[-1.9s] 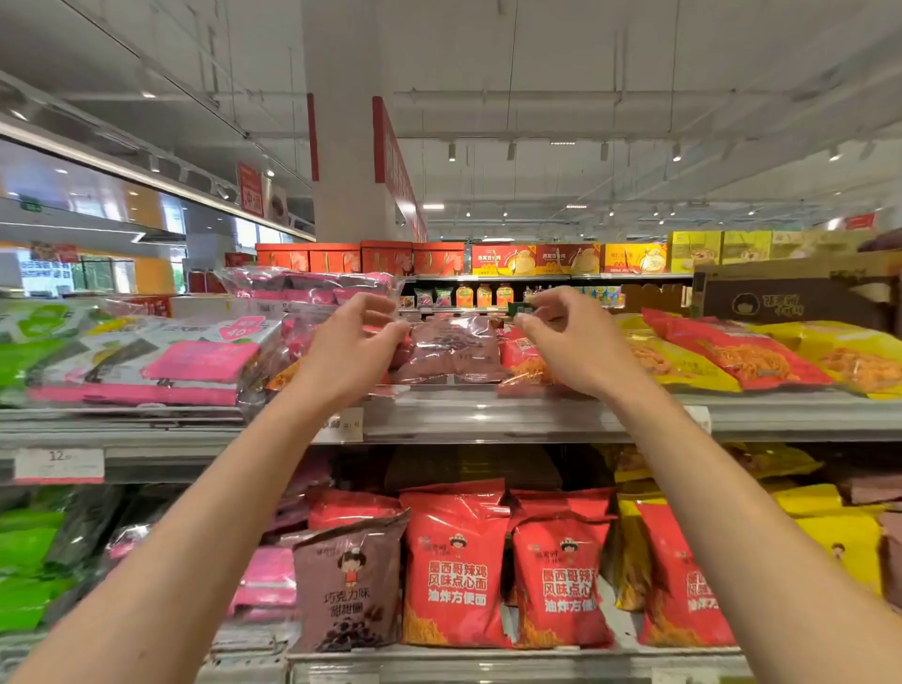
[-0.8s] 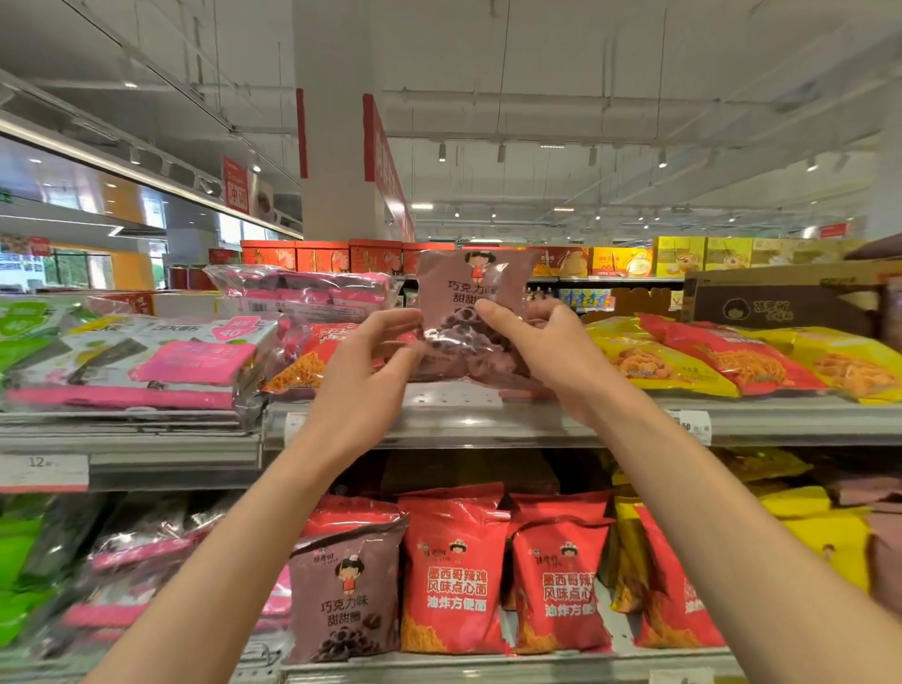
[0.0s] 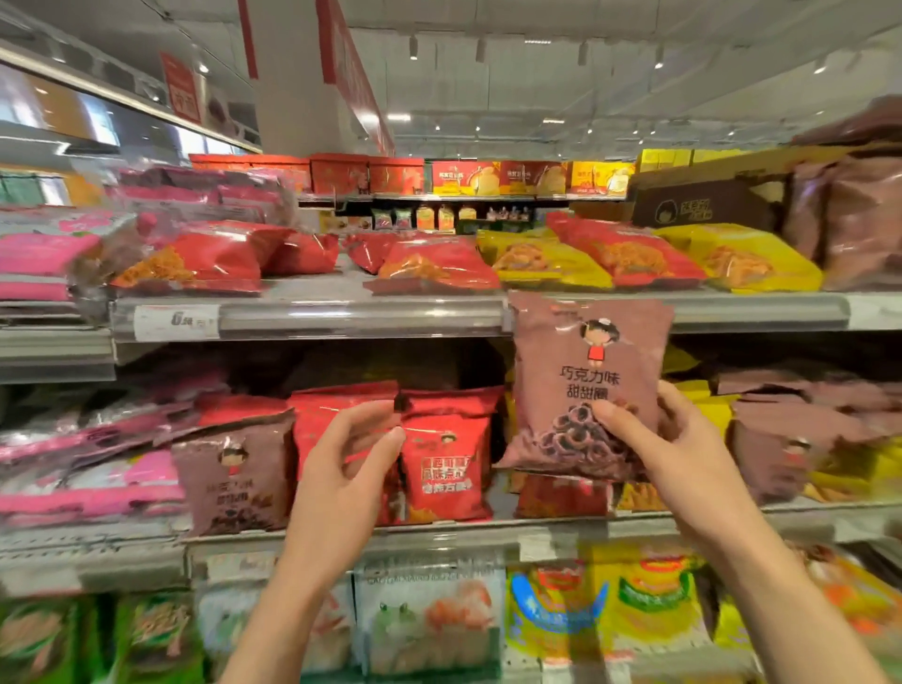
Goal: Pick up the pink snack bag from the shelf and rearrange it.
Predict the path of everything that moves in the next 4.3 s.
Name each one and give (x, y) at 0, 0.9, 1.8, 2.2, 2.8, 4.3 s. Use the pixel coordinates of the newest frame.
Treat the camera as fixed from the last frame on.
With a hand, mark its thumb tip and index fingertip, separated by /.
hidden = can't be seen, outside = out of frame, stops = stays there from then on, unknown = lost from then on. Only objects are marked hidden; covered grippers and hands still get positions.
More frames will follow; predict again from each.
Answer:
pink chocolate donut snack bag: (585, 385) (882, 364) outside outside outside outside
left hand: (398, 437)/(398, 410) (709, 379)/(709, 354) outside outside outside outside
right hand: (603, 415)/(605, 386) outside/(896, 357) outside outside outside outside

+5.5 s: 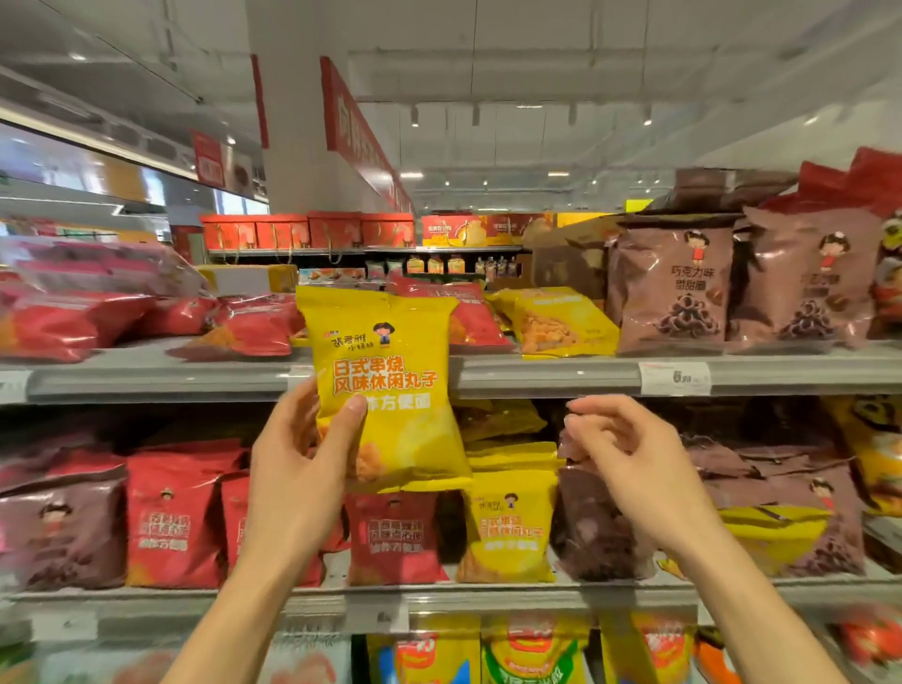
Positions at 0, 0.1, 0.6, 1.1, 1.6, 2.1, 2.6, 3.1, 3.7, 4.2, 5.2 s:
yellow noodle snack bag: (383, 388) (368, 363) (350, 284) (339, 287) (337, 285) (436, 293) (456, 316) (418, 314) stops
red noodle snack bag: (465, 313) (465, 313) (465, 313) (443, 310) (454, 279) (545, 275) (550, 289) (470, 303) (242, 335) (110, 267) (135, 317)
left hand: (353, 401)/(346, 376) (339, 370)/(329, 349) (325, 273)/(298, 258) (312, 271)/(289, 254) (304, 276)/(282, 257) (427, 268)/(398, 255) (445, 290)/(419, 273) (286, 325)/(286, 319) (44, 355)/(48, 345) (18, 330)/(33, 315) (34, 328)/(52, 310)
right hand: (569, 420)/(569, 409) (547, 375)/(547, 369) (454, 292)/(488, 308) (442, 298)/(465, 319) (454, 267)/(489, 250) (554, 261)/(591, 251) (559, 277)/(594, 263) (477, 302)/(512, 277) (222, 340)/(291, 311) (98, 256)/(166, 231) (112, 316)/(150, 289)

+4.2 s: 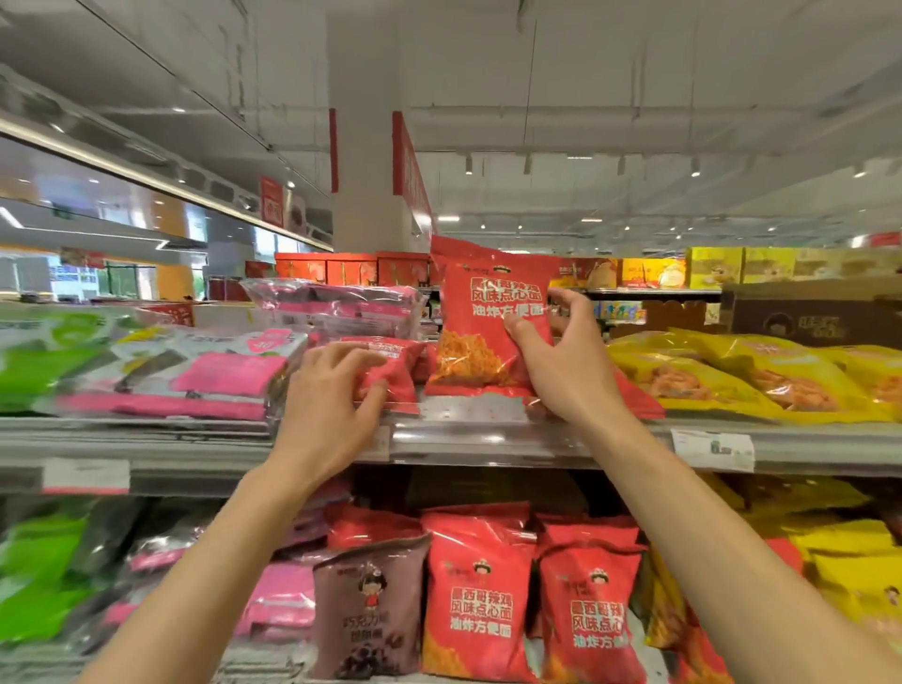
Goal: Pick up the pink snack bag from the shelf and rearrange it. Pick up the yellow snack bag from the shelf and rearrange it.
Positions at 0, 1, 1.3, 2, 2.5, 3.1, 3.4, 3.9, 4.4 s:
red noodle snack bag: (489, 317) (450, 367) (461, 369) stops
pink chocolate donut snack bag: (369, 609) (369, 609) (369, 609) (369, 609) (368, 607) (357, 612) (420, 663) outside outside
left hand: (384, 382)/(383, 364) (380, 378)/(379, 358) (366, 380)/(367, 360) (291, 663)/(295, 648) (333, 626)/(321, 597) (313, 623)/(301, 598) (359, 679)/(357, 647) outside outside
right hand: (510, 308)/(550, 282) (453, 367)/(461, 338) (475, 368)/(484, 340) (488, 658)/(480, 648) (407, 627)/(415, 594) (380, 617)/(398, 595) (429, 668)/(450, 623) outside outside

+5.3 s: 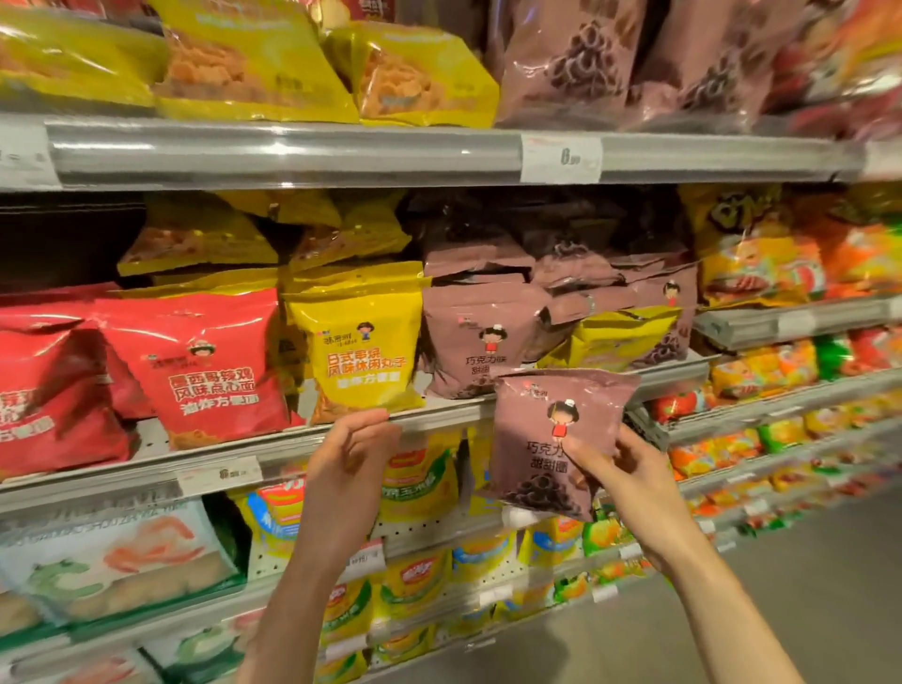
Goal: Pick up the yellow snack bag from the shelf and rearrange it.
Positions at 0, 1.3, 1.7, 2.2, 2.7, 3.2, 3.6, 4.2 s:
pink chocolate donut snack bag: (557, 444) (705, 377) (641, 329) (577, 328) (583, 329) stops
yellow noodle snack bag: (617, 340) (618, 326) (584, 325) (556, 339) (558, 348) (548, 388) (483, 445) (195, 502)
left hand: (388, 430)/(390, 419) (605, 334)/(579, 339) (572, 333)/(539, 338) (542, 343)/(509, 354) (541, 356)/(522, 371) (528, 405)/(516, 415) (459, 463)/(454, 476) (163, 528)/(168, 535)
right hand: (572, 444)/(566, 428) (720, 372)/(704, 357) (653, 319)/(644, 307) (596, 318)/(595, 299) (621, 339)/(615, 319) (626, 389)/(626, 380) (579, 432)/(575, 425) (418, 470)/(415, 461)

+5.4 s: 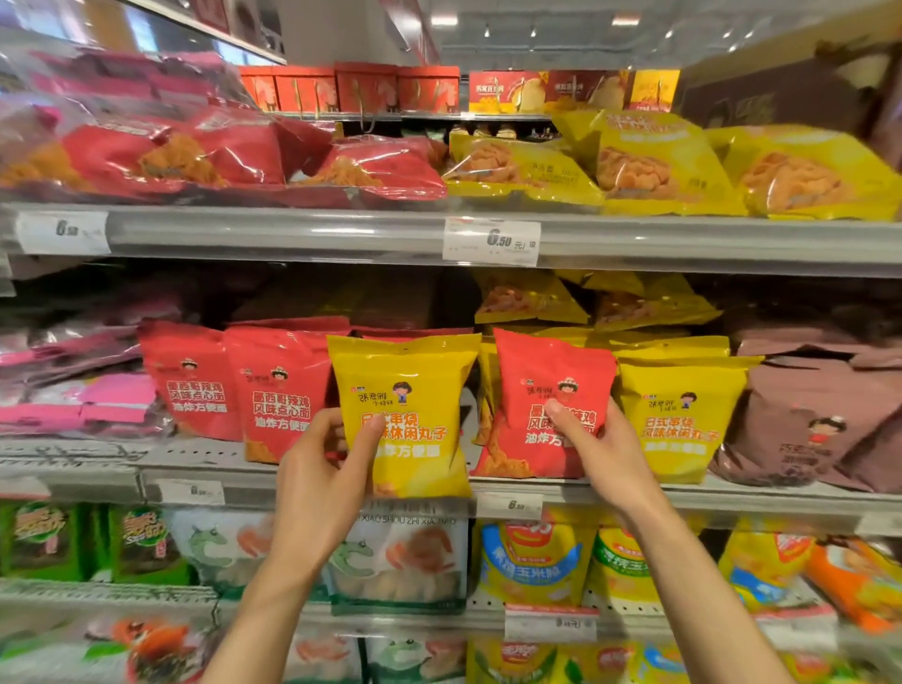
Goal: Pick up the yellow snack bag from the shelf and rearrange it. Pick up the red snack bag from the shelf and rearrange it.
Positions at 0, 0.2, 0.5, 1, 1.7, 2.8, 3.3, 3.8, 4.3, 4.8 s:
yellow noodle snack bag: (403, 415) (416, 411) (450, 397) (532, 396) (544, 409) stops
red noodle snack bag: (547, 406) (553, 411) (572, 429) (637, 441) (633, 470) (307, 505) (198, 396) (198, 391) (194, 394) (187, 393)
left hand: (376, 415)/(369, 427) (389, 412)/(382, 419) (430, 396)/(418, 403) (509, 393)/(494, 401) (499, 433)/(485, 419) (133, 504)/(131, 497) (145, 426)/(149, 390) (150, 415)/(148, 388) (143, 423)/(147, 402) (134, 516)/(134, 505)
right hand: (553, 397)/(558, 382) (560, 403)/(564, 382) (584, 416)/(578, 387) (646, 443)/(653, 415) (639, 469)/(647, 436) (263, 509)/(320, 477) (136, 386)/(198, 373) (260, 424)/(279, 379) (270, 418)/(289, 386) (331, 554)/(315, 551)

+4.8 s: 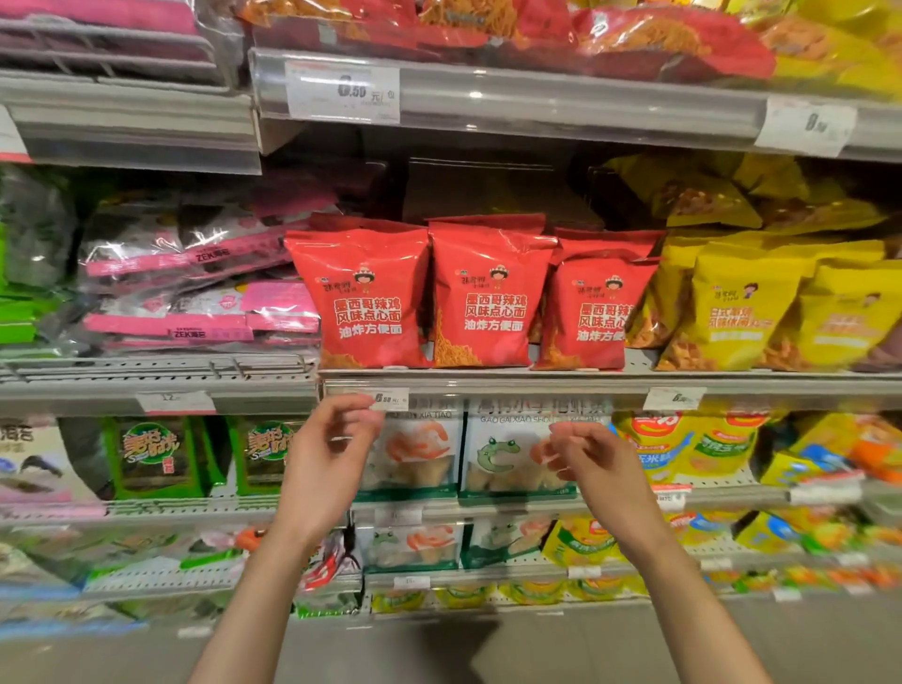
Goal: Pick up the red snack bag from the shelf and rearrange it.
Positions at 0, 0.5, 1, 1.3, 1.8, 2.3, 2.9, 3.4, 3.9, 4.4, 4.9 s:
yellow corn snack pouch with blue label: (653, 444) (653, 444) (653, 444) (653, 444) (653, 444) (650, 441) (666, 463) (670, 509) (747, 508) (869, 494) outside
left hand: (376, 417)/(375, 407) (567, 475)/(575, 466) (697, 480)/(706, 476) (647, 468)/(651, 459) (611, 462)/(609, 451) (610, 459)/(600, 440) (642, 473)/(613, 457) (681, 530)/(654, 503) (764, 535)/(725, 503) (887, 511)/(859, 484) outside
right hand: (564, 442)/(550, 440) (736, 484)/(724, 479) (832, 480)/(825, 477) (787, 471)/(775, 470) (699, 451)/(701, 437) (669, 438)/(670, 427) (691, 452)/(682, 438) (701, 533)/(693, 511) (797, 536)/(780, 502) outside/(884, 481) outside

